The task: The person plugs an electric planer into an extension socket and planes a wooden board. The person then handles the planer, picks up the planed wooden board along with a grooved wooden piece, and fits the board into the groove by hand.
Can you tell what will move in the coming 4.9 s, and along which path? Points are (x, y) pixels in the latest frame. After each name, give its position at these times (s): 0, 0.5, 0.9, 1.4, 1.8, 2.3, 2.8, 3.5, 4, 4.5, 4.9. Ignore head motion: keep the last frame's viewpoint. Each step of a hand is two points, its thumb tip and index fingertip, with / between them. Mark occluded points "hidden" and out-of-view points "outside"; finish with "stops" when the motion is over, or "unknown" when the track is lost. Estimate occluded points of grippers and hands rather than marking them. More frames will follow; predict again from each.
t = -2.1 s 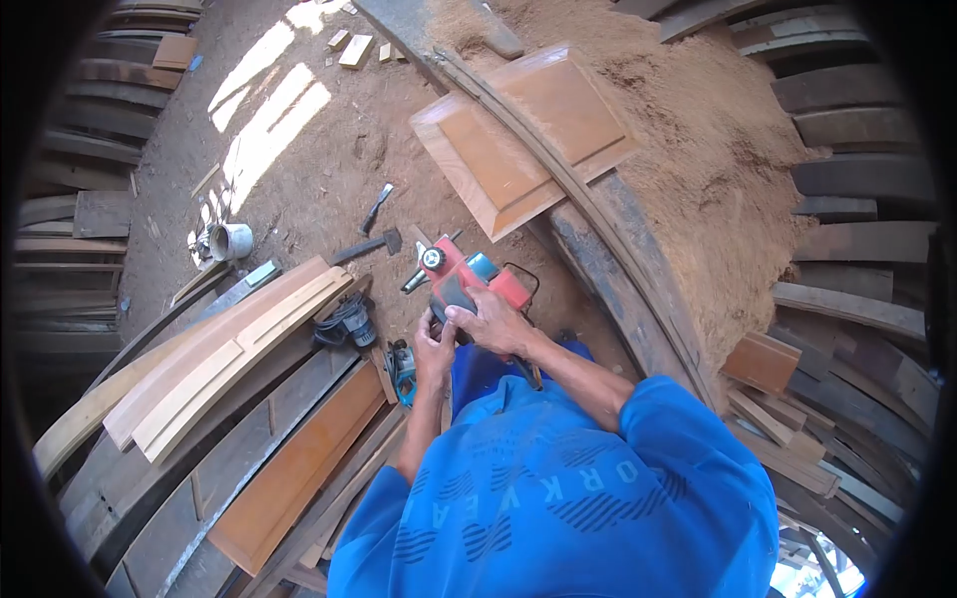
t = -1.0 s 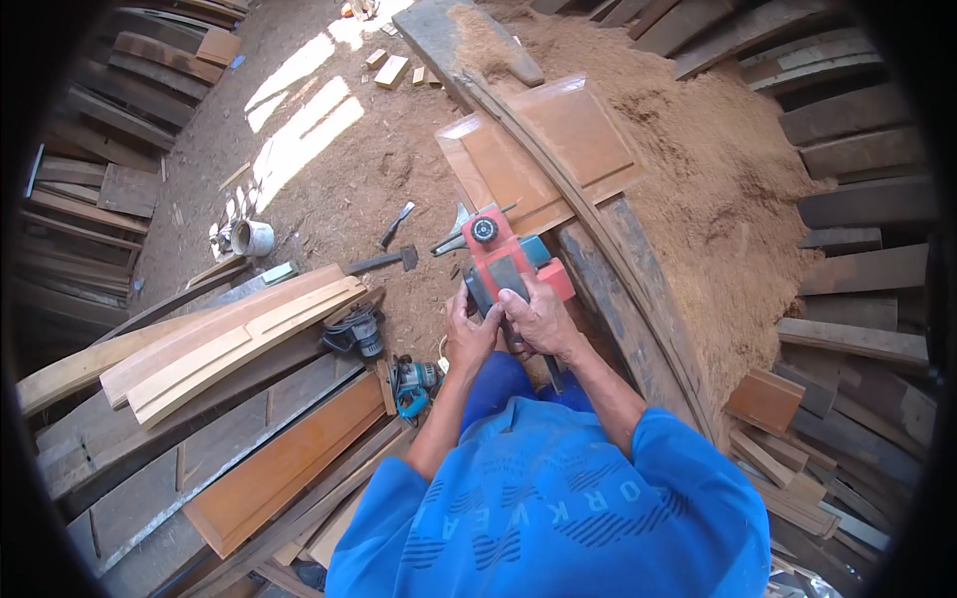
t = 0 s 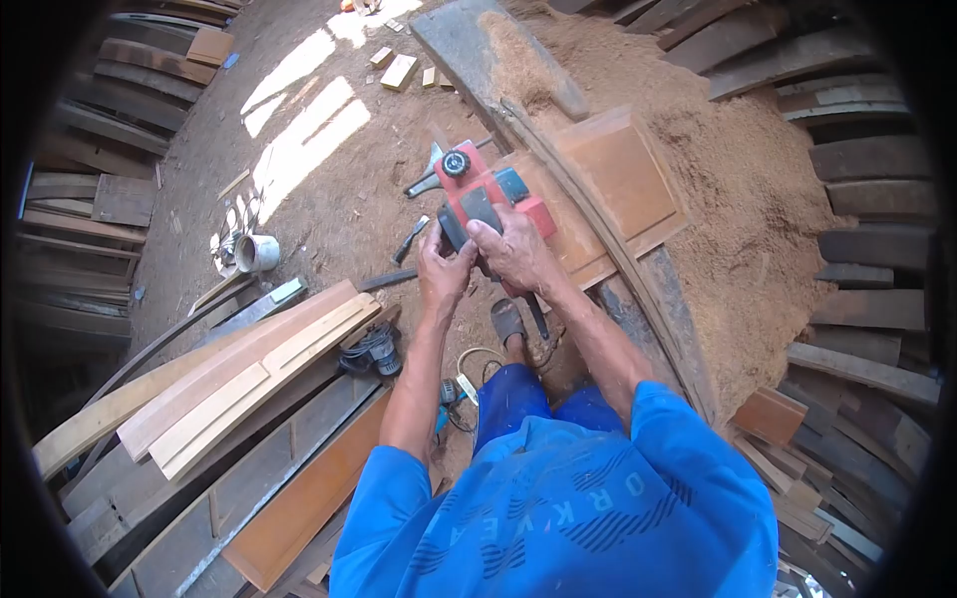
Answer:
red electric planer: (478, 197) (437, 267) (478, 331) (539, 359) (546, 360) (497, 343) (495, 338) (510, 326) (491, 341) (530, 327) (539, 307)
varnished wooden panel board: (591, 199) (591, 199) (591, 199) (591, 199) (572, 210) (565, 202) (573, 204) (581, 205) stops
left hand: (474, 239)/(452, 217) (435, 305)/(413, 289) (472, 362)/(464, 355) (521, 256)/(499, 246) (532, 262)/(523, 273) (525, 267)/(519, 274) (528, 266)/(522, 274) (534, 264)/(531, 269) (476, 376)/(456, 368) (529, 374)/(494, 350) (539, 353)/(505, 326)
right hand: (471, 226)/(482, 228) (425, 301)/(441, 291) (466, 359)/(479, 352) (524, 379)/(532, 366) (529, 363)/(540, 373) (498, 354)/(508, 361) (496, 348)/(505, 357) (510, 345)/(527, 354) (491, 362)/(503, 362) (536, 376)/(536, 368) (547, 352)/(551, 347)

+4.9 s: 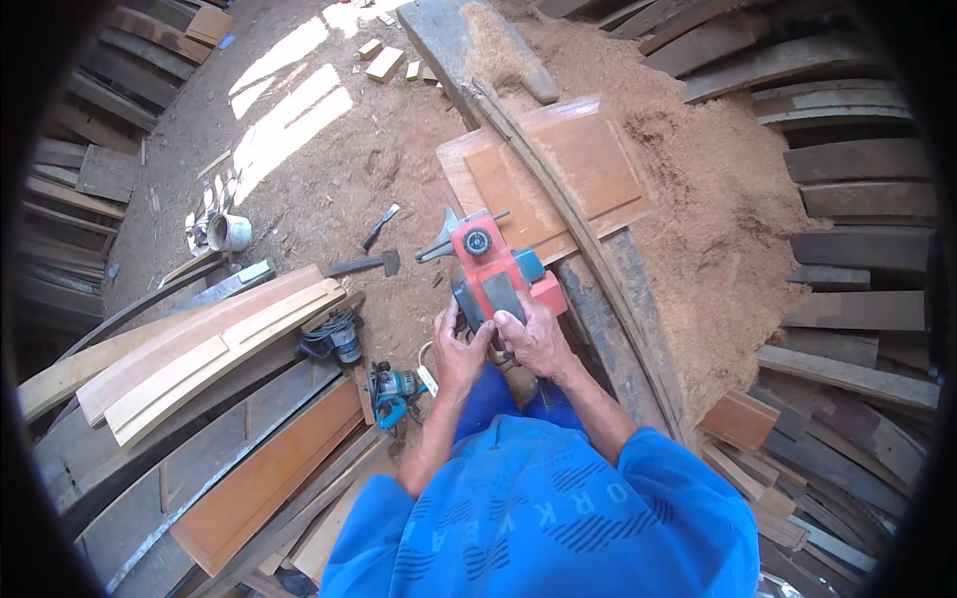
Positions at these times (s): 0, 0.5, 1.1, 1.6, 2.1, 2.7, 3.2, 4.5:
red electric planer: (493, 274) (441, 162) (419, 284) (486, 353) (543, 386) (555, 381) (527, 346) hidden
left hand: (493, 324)/(459, 296) (433, 204)/(411, 186) (389, 263)/(392, 243) (463, 332)/(450, 327) (523, 334)/(517, 301) (505, 182)/(482, 145) (502, 183)/(485, 150) (503, 183)/(492, 151)
right hand: (498, 313)/(503, 314) (429, 169)/(441, 184) (399, 313)/(419, 296) (481, 400)/(485, 378) (536, 429)/(539, 410) (545, 394)/(554, 388) (535, 360)/(550, 350) (525, 331)/(533, 326)

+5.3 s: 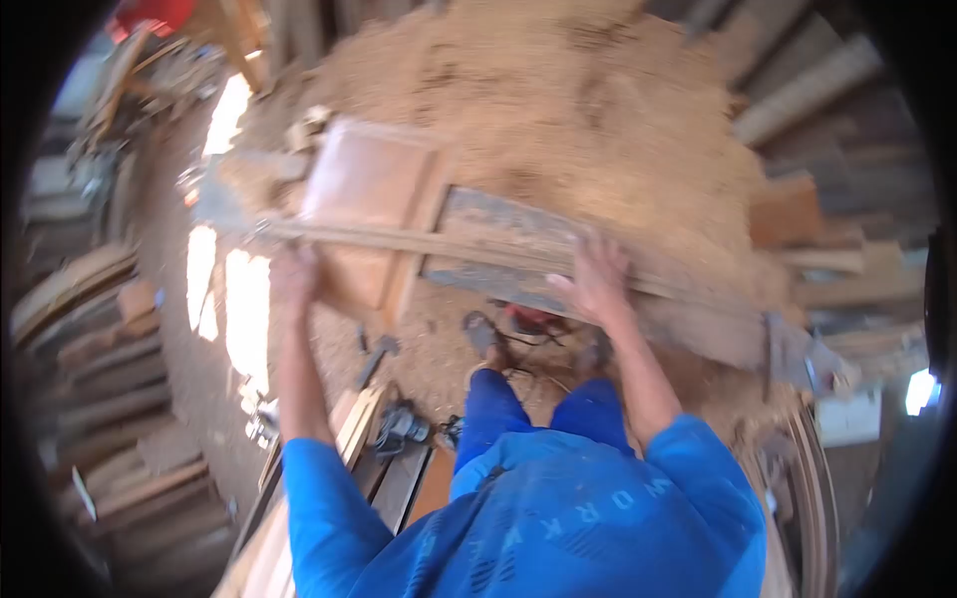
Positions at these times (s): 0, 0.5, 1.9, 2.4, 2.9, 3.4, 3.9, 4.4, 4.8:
varnished wooden panel board: (371, 221) (364, 213) (405, 378) (591, 305) (735, 402) (802, 427) (823, 471) (829, 464) (806, 485)
long thin wooden strip: (501, 254) (555, 296) outside outside outside outside outside outside hidden
left hand: (309, 246)/(288, 241) (300, 247)/(292, 247) (347, 408)/(362, 377) (505, 306)/(547, 299) (700, 381)/(714, 390) (778, 398)/(783, 409) (841, 479)/(839, 486) (858, 466)/(854, 476) (828, 462)/(825, 471)
right hand: (554, 277)/(571, 235) (553, 312)/(576, 287) (491, 408)/(478, 406) (784, 344)/(729, 339) (849, 451)/(831, 430) (865, 469)/(852, 465) (842, 489)/(839, 487) (827, 496)/(827, 492) (801, 525)/(801, 518)

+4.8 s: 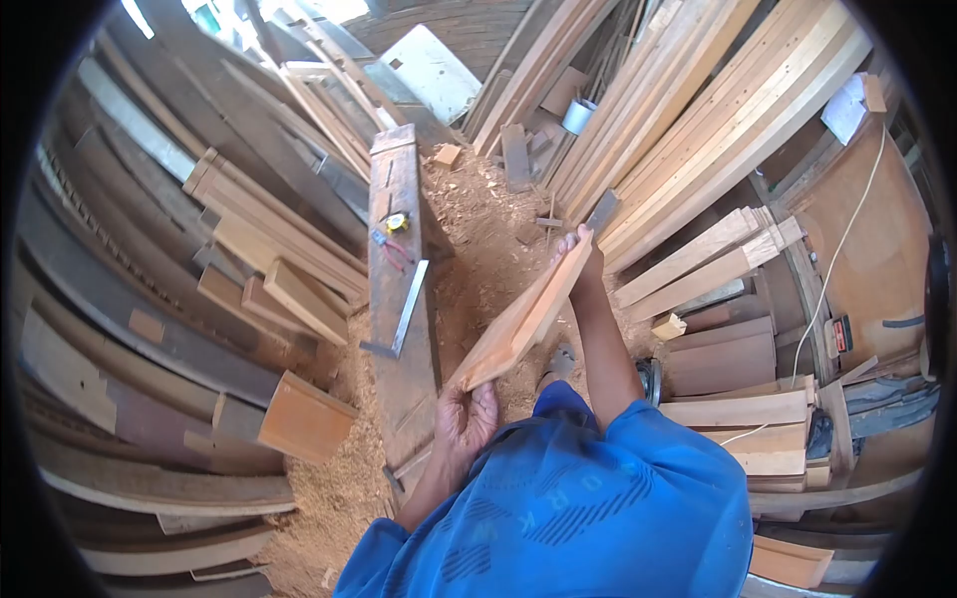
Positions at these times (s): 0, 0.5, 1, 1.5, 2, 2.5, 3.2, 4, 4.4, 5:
varnished wooden panel board: (520, 321) (604, 204) (536, 145) (483, 135) (485, 106) (471, 112) (456, 118) (450, 120) (466, 109) (462, 69)
short grooved wooden piece: hidden hidden hidden hidden (544, 133) (544, 133) (544, 133) (547, 139) (519, 120) (516, 20)
short dark weathered plank: (516, 155) (516, 155) (516, 155) (516, 155) (516, 155) (516, 155) (523, 144) (541, 118) stops
left hand: (462, 379)/(477, 366) (561, 296)/(530, 277) (523, 167)/(511, 162) (469, 137)/(464, 136) (474, 108)/(469, 107) (457, 103)/(449, 112) (443, 100)/(432, 113) (441, 99)/(431, 111) (451, 95)/(442, 103) (448, 66)/(443, 71)
right hand: (584, 223)/(574, 244) (634, 133)/(631, 151) (565, 102)/(559, 115) (575, 150)/(576, 160) (548, 115)/(553, 121) (522, 117)/(522, 113) (529, 134)/(530, 131) (525, 137)/(533, 140) (523, 113)/(526, 112) (523, 3)/(519, 10)

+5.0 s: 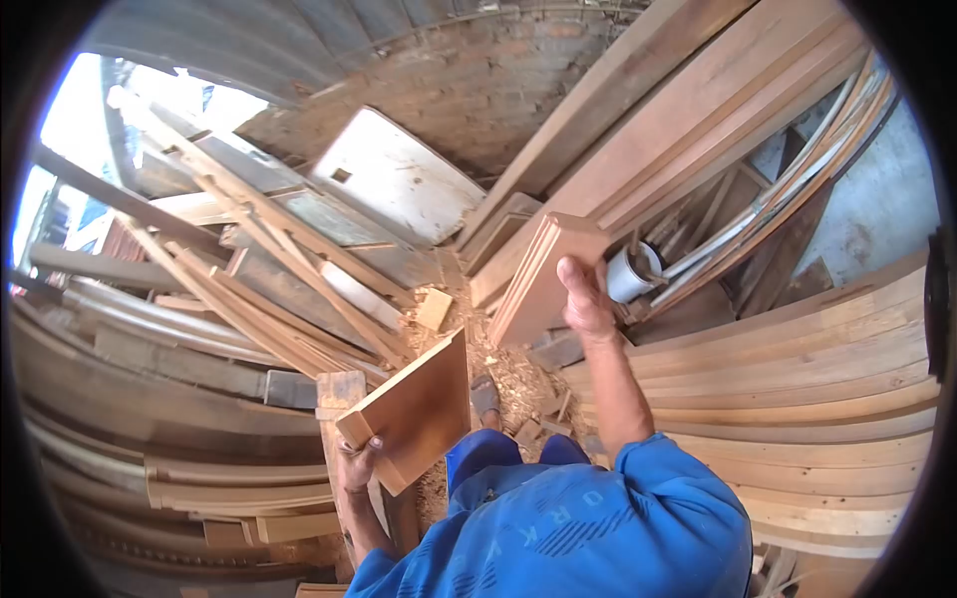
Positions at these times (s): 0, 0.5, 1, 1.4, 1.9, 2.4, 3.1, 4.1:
varnished wooden panel board: (411, 411) (461, 546) (464, 569) outside outside outside outside outside
short grooved wooden piece: (541, 280) (637, 446) (615, 483) (499, 528) (449, 589) outside outside outside
left hand: (379, 440)/(374, 428) (430, 594)/(407, 569) outside/(414, 588) outside outside outside outside outside
right hand: (571, 263)/(558, 232) (695, 379)/(641, 417) (662, 422)/(613, 466) (495, 522)/(478, 515) (428, 587)/(421, 580) outside outside outside

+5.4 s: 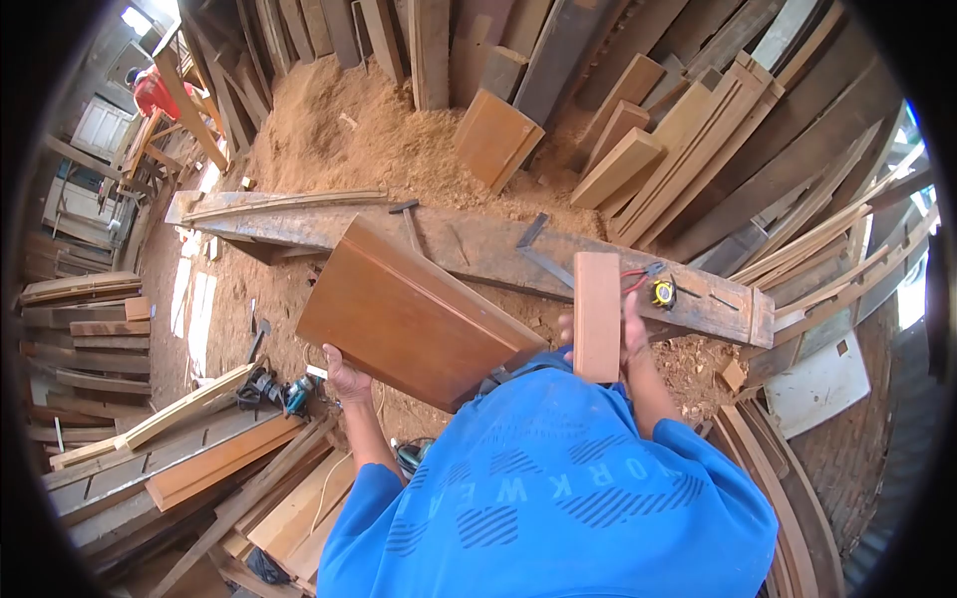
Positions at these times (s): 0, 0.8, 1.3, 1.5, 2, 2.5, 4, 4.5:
varnished wooden panel board: (411, 321) (431, 295) (420, 300) (414, 299) (427, 298) (410, 311) (545, 261) (523, 237)
short grooved wooden piece: (597, 315) (580, 270) (527, 280) (528, 288) (495, 233) (540, 307) (593, 178) (512, 137)
left hand: (325, 345)/(334, 320) (343, 313)/(354, 291) (335, 318)/(347, 295) (332, 322)/(345, 295) (338, 311)/(352, 284) (332, 339)/(343, 317) (518, 274)/(539, 269) (520, 249)/(544, 246)
right hand: (636, 290)/(575, 297) (596, 286)/(579, 265) (540, 308)/(543, 281) (539, 314)/(536, 285) (497, 258)/(496, 221) (546, 328)/(541, 308) (591, 173)/(584, 165) (514, 147)/(535, 136)

